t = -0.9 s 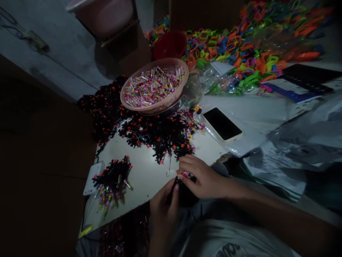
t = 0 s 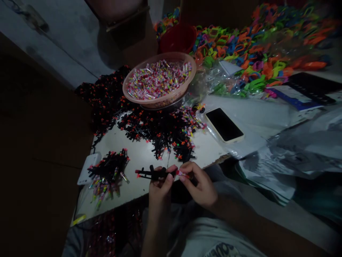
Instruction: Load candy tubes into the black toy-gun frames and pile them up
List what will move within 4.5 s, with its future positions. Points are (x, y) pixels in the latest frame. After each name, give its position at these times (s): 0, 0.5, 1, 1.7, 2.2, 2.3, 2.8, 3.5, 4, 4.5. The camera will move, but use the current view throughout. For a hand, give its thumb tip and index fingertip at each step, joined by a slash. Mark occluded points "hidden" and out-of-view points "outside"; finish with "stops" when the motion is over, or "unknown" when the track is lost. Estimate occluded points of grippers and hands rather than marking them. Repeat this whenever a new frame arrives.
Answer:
black toy-gun frame: (156, 173) (155, 176) (154, 175) (153, 179) (154, 175) (156, 176) (157, 175) (97, 168) hidden hidden
black toy-gun frame: hidden hidden hidden hidden hidden hidden hidden hidden (155, 152) (158, 172)
clear candy tube: hidden hidden hidden hidden hidden hidden hidden hidden (198, 145) (179, 164)
left hand: (172, 174)/(163, 169) (171, 174)/(164, 169) (171, 174)/(163, 169) (170, 176)/(164, 171) (168, 172)/(168, 167) (167, 171)/(170, 166) (168, 170)/(173, 166) (101, 165)/(97, 168) (158, 152)/(152, 146) (158, 170)/(148, 162)
right hand: (182, 176)/(182, 175) (180, 176)/(183, 177) (181, 177)/(184, 177) (180, 176)/(184, 177) (176, 179)/(174, 178) (175, 177)/(174, 173) (176, 175)/(176, 175) (193, 138)/(189, 134) (197, 142)/(196, 137) (177, 165)/(172, 163)

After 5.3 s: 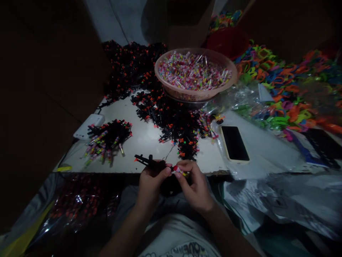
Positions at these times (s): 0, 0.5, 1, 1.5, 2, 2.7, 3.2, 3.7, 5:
black toy-gun frame: (153, 165) (156, 164) (100, 120) hidden hidden hidden hidden hidden hidden
clear candy tube: (181, 172) (174, 171) (152, 147) (132, 125) stops
bunch of loose candy tubes: (206, 126) (206, 126) (206, 126) (205, 120) (202, 139) (203, 140) (199, 139) (199, 140) (207, 149)
left hand: (170, 167)/(163, 163) (169, 164)/(165, 159) (105, 123)/(94, 116) (163, 144)/(157, 132) (180, 169)/(179, 150) (182, 164)/(180, 148) (182, 162)/(182, 148) (182, 163)/(182, 148) (170, 161)/(174, 152)
right hand: (179, 173)/(179, 172) (173, 172)/(174, 174) (205, 127)/(205, 122) (193, 123)/(195, 118) (201, 133)/(200, 127) (205, 124)/(202, 122) (185, 117)/(186, 113) (190, 114)/(192, 112) (212, 163)/(209, 160)

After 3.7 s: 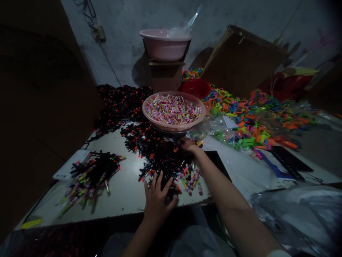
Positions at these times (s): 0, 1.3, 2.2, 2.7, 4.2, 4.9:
bunch of loose candy tubes: (189, 168) (195, 178) stops
black toy-gun frame: hidden (160, 186) (159, 201) (159, 211) (144, 218) (142, 215)
clear candy tube: hidden (200, 196) (178, 202) (176, 224) (170, 218) (168, 218)
left hand: (173, 196)/(172, 179) (161, 195)/(164, 185) (163, 207)/(162, 200) (157, 203)/(167, 201) (156, 221)/(154, 210) (154, 215)/(150, 209)
right hand: (178, 144)/(179, 141) (201, 193)/(198, 190) (172, 207)/(172, 193) (178, 219)/(163, 219) (171, 224)/(172, 220) (169, 221)/(169, 220)

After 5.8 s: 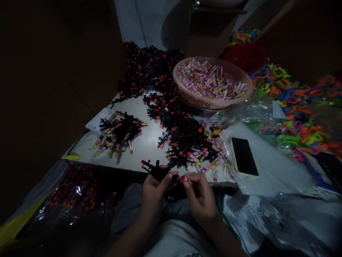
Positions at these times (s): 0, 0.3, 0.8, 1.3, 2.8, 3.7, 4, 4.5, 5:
black toy-gun frame: (159, 172) (157, 174) (157, 175) (159, 176) (152, 177) (152, 166) (117, 131) (135, 116) (135, 116)
clear candy tube: (185, 179) (181, 180) (183, 182) (187, 184) (177, 182) (166, 175) (138, 125) (144, 123) (144, 123)
clear candy tube: hidden hidden hidden hidden hidden hidden hidden (198, 170) (211, 171)
left hand: (170, 173)/(164, 166) (172, 175)/(165, 169) (174, 177)/(166, 171) (176, 177)/(167, 172) (167, 180)/(160, 174) (154, 166)/(152, 162) (115, 132)/(115, 127) (144, 139)/(145, 130) (162, 138)/(161, 133)
right hand: (187, 184)/(185, 181) (183, 184)/(182, 184) (185, 185)/(186, 185) (188, 185)/(188, 186) (178, 188)/(177, 189) (162, 182)/(164, 178) (176, 180)/(176, 173) (198, 176)/(198, 171) (208, 175)/(210, 170)

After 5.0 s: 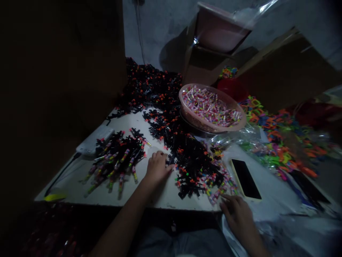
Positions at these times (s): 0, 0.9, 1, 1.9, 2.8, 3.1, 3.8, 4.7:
black toy-gun frame: (170, 161) (168, 178) (170, 180) (167, 186) (166, 189) (164, 193) (107, 150) hidden
clear candy tube: (223, 198) (204, 187) (196, 188) (188, 197) (189, 201) (186, 200) hidden hidden
left hand: (171, 162)/(168, 156) (170, 177)/(167, 176) (170, 180)/(165, 180) (181, 193)/(163, 173) (181, 195)/(169, 182) (181, 194)/(169, 187) (119, 151)/(108, 140) (165, 148)/(161, 139)
right hand: (221, 203)/(221, 196) (208, 192)/(203, 191) (200, 193)/(195, 188) (189, 202)/(186, 198) (193, 206)/(188, 205) (184, 204)/(184, 206) (211, 202)/(208, 196) (212, 200)/(210, 196)

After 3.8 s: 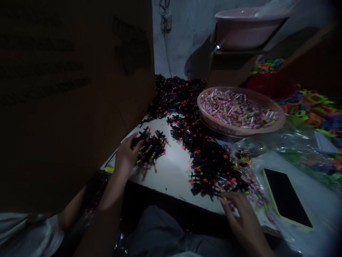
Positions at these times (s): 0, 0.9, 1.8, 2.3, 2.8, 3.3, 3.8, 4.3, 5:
black toy-gun frame: hidden (180, 142) (186, 193) (172, 190) (176, 195) (177, 197) (182, 195) (150, 145) hidden
clear candy tube: (226, 201) (226, 200) (207, 205) (204, 205) (198, 205) (201, 205) (201, 208) hidden hidden
black toy-gun frame with green tip: hidden hidden hidden hidden hidden hidden hidden (200, 177) (195, 171)
clear candy tube: hidden hidden hidden hidden hidden hidden hidden (235, 196) (244, 205)
left hand: (144, 143)/(139, 136) (182, 148)/(180, 139) (178, 196)/(182, 184) (173, 184)/(171, 183) (191, 201)/(186, 193) (194, 203)/(189, 197) (197, 200)/(193, 191) (159, 148)/(152, 139) (192, 170)/(188, 169)
right hand: (222, 202)/(220, 197) (227, 205)/(227, 201) (206, 204)/(205, 203) (201, 207)/(195, 199) (200, 209)/(198, 207) (199, 211)/(200, 210) (198, 208)/(198, 212) (231, 202)/(233, 198) (237, 207)/(237, 204)

